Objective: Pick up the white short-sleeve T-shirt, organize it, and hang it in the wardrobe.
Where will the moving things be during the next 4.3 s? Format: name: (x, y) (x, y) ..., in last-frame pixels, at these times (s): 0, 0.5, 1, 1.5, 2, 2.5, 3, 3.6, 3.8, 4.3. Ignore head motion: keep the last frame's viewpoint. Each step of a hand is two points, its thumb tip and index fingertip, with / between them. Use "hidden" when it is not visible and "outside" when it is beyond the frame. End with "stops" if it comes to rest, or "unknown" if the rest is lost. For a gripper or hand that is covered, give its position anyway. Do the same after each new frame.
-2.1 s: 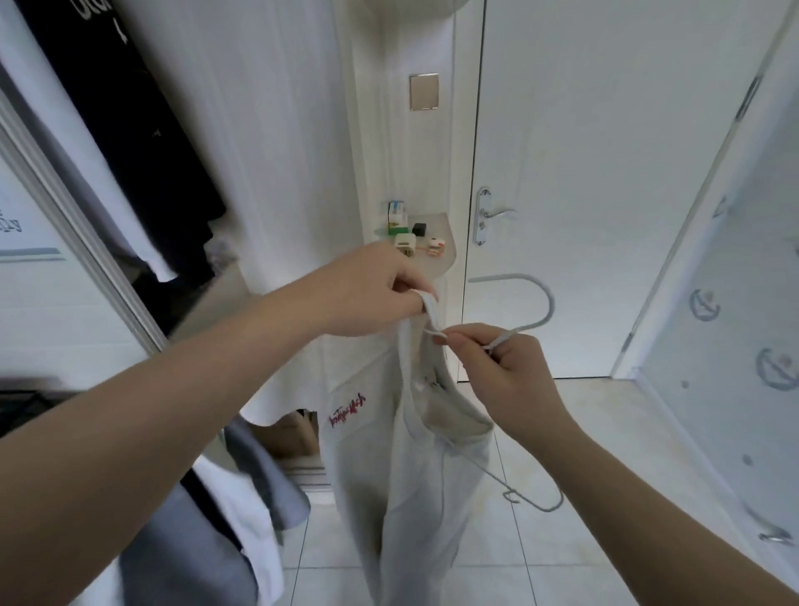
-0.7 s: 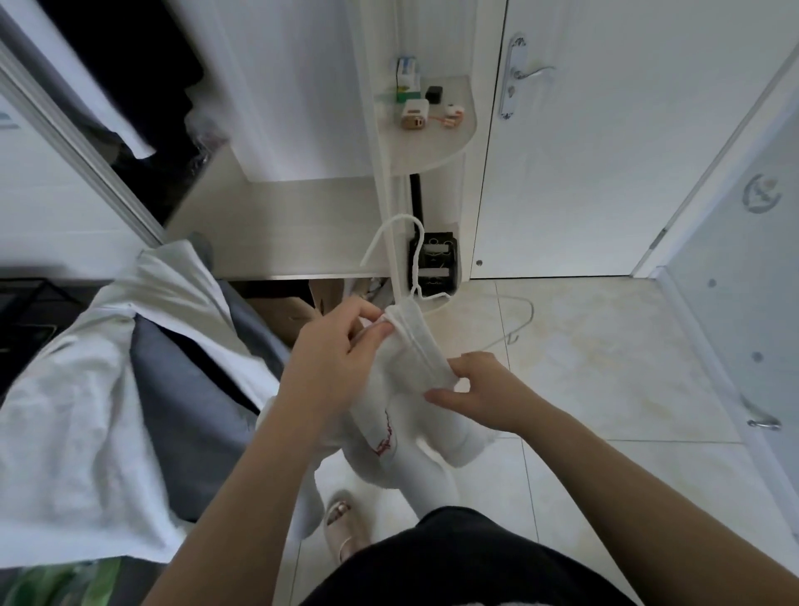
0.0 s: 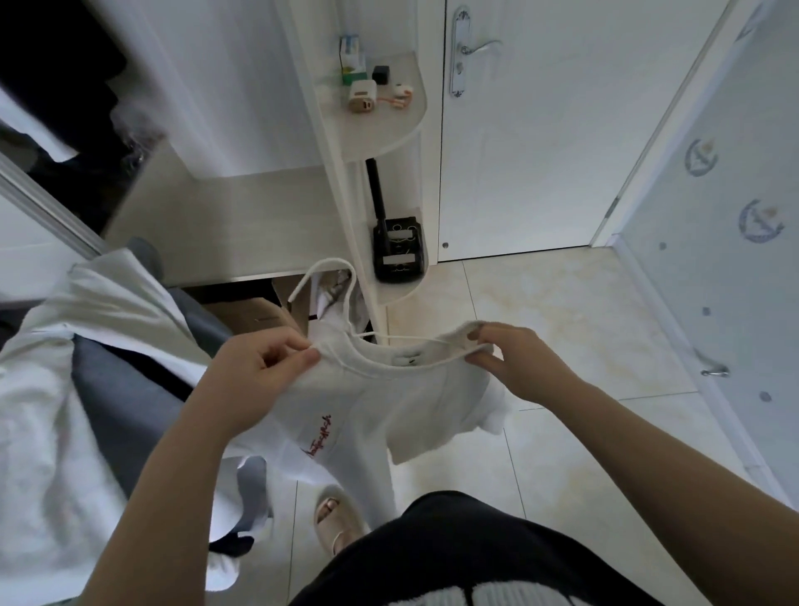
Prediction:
white T-shirt with red lettering: (368, 412) (416, 406) (422, 403) (415, 409) (428, 412) (427, 442) (422, 442) (427, 435) (435, 426) (428, 414)
white wire hanger: (350, 329) (411, 321) (492, 323) (483, 322) (471, 327) (465, 358) (474, 366) (471, 374) (483, 357) (463, 316)
left hand: (317, 353)/(318, 363) (375, 343)/(360, 348) (301, 320)/(298, 327) (344, 329)/(344, 335) (353, 340)/(357, 340) (364, 364)/(369, 382) (367, 388)/(370, 402) (367, 394)/(368, 398) (366, 353)/(370, 362) (342, 325)/(360, 313)
right hand: (468, 351)/(472, 349) (400, 342)/(426, 336) (463, 308)/(468, 341) (451, 315)/(476, 345) (438, 323)/(450, 351) (441, 354)/(455, 376) (448, 364)/(461, 385) (446, 372)/(459, 390) (458, 355)/(466, 378) (438, 318)/(435, 325)

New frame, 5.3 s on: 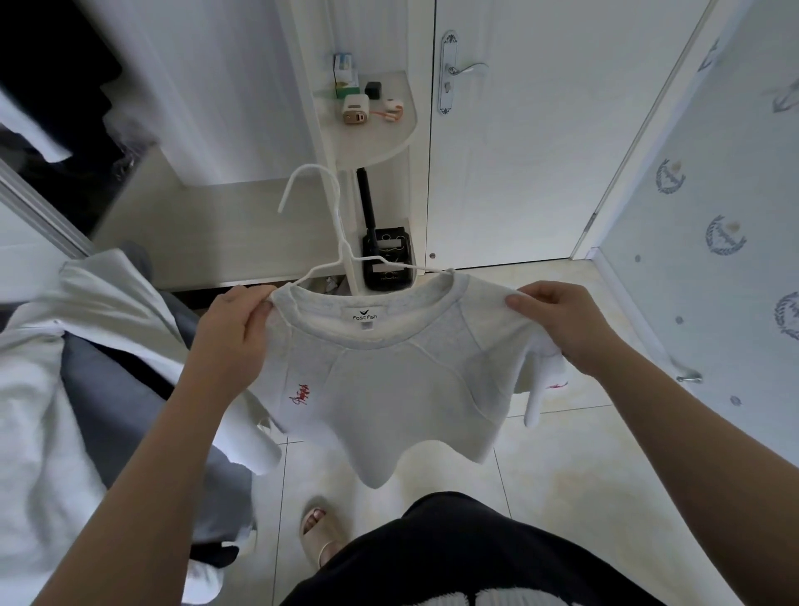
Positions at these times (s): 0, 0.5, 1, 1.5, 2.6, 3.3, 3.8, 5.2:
white T-shirt with red lettering: (393, 381) (397, 375) (386, 376) (397, 383) (306, 253) outside outside outside
white wire hanger: (345, 250) (348, 250) (334, 245) (364, 243) (237, 29) outside outside outside
left hand: (261, 304)/(274, 294) (265, 295)/(279, 290) (258, 303)/(278, 296) (264, 284)/(279, 274) (141, 118)/(164, 114) outside outside outside
right hand: (508, 297)/(510, 305) (517, 278)/(518, 287) (503, 297)/(509, 299) (485, 288)/(495, 322) (342, 88)/(366, 124) outside outside outside

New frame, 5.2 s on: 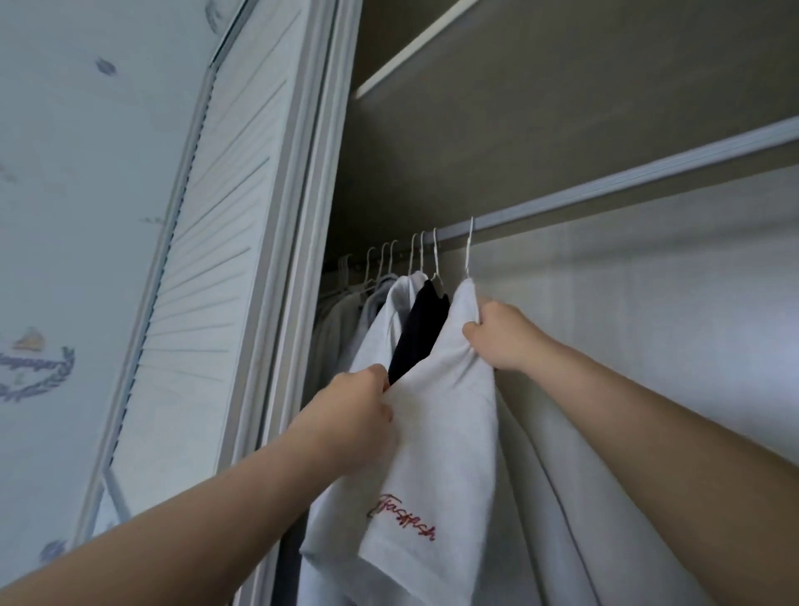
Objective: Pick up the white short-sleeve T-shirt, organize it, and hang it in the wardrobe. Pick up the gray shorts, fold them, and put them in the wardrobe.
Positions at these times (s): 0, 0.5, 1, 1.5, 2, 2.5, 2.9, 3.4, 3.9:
white T-shirt with red lettering: (449, 469) (440, 473) (444, 449) hidden hidden hidden hidden hidden hidden
white wire hanger: (467, 269) (446, 281) (415, 245) hidden hidden hidden hidden hidden hidden
left hand: (385, 399)/(382, 401) (383, 430)/(384, 431) (148, 525)/(173, 428) unknown
right hand: (469, 322)/(476, 307) (438, 334)/(444, 319) (239, 397)/(282, 313) unknown

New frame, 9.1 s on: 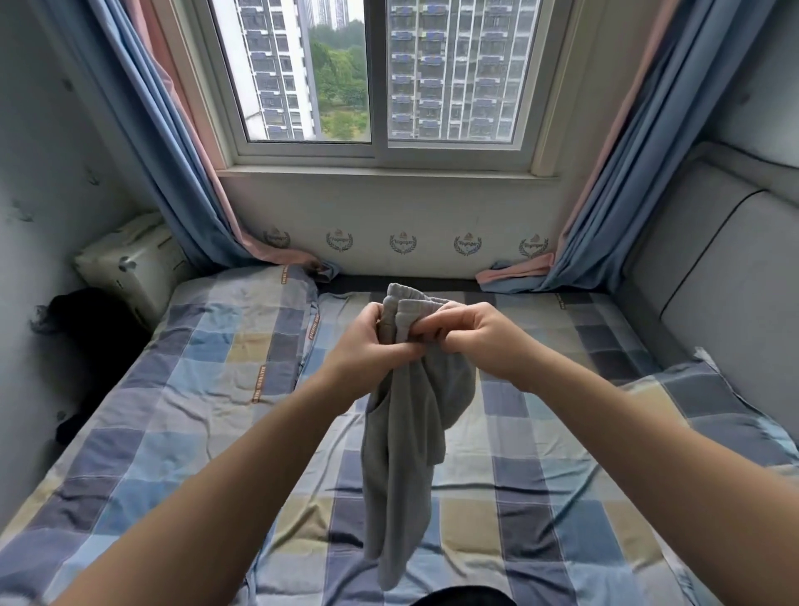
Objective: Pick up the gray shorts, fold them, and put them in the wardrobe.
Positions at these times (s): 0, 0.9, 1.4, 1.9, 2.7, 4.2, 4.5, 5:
gray drawstring shorts: (409, 419) (407, 485) (448, 403) (468, 461) (449, 564) outside outside outside
left hand: (422, 351)/(407, 325) (367, 412)/(377, 396) (388, 363)/(398, 362) (413, 505)/(415, 506) outside (434, 584)/(415, 591) (438, 594)/(428, 596) outside
right hand: (446, 344)/(411, 331) (468, 454)/(464, 451) (495, 365)/(488, 360) (514, 508)/(507, 497) (479, 589)/(485, 582) (504, 593)/(507, 602) outside outside

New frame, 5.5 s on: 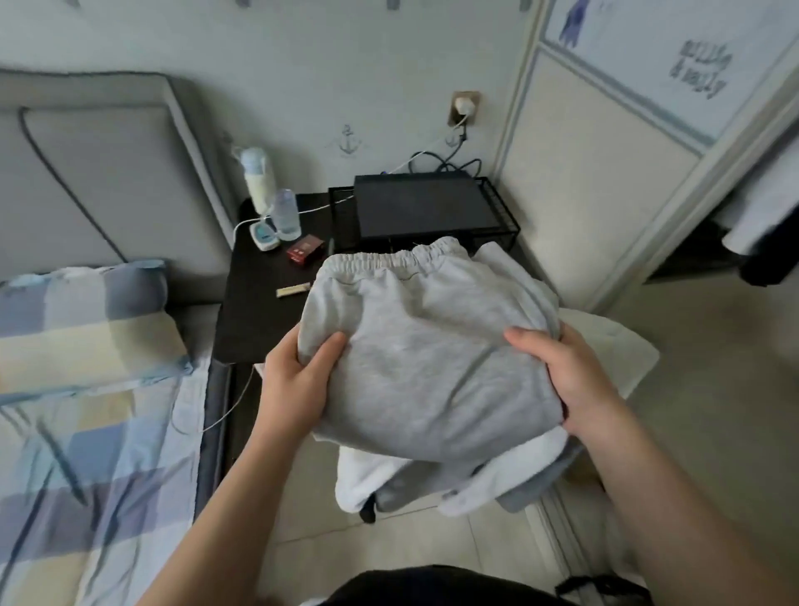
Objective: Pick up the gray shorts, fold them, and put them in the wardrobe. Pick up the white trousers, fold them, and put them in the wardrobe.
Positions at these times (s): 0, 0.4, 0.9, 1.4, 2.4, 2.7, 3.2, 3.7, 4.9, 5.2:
gray drawstring shorts: (431, 356) (684, 415) (749, 468) (786, 475) outside stops
white trousers: (593, 362) (593, 362) (593, 362) (593, 362) (593, 362) (593, 362) (593, 362) (593, 362) (517, 356) (514, 371)
left hand: (342, 335)/(342, 329) (641, 333)/(652, 329) (750, 384)/(731, 386) (778, 401)/(774, 406) outside outside outside (739, 434)/(725, 397) (460, 385)/(452, 360) (460, 416)/(448, 375)
right hand: (505, 332)/(497, 317) outside outside outside outside outside outside (775, 457)/(786, 440) (610, 415)/(621, 429) (646, 335)/(666, 362)

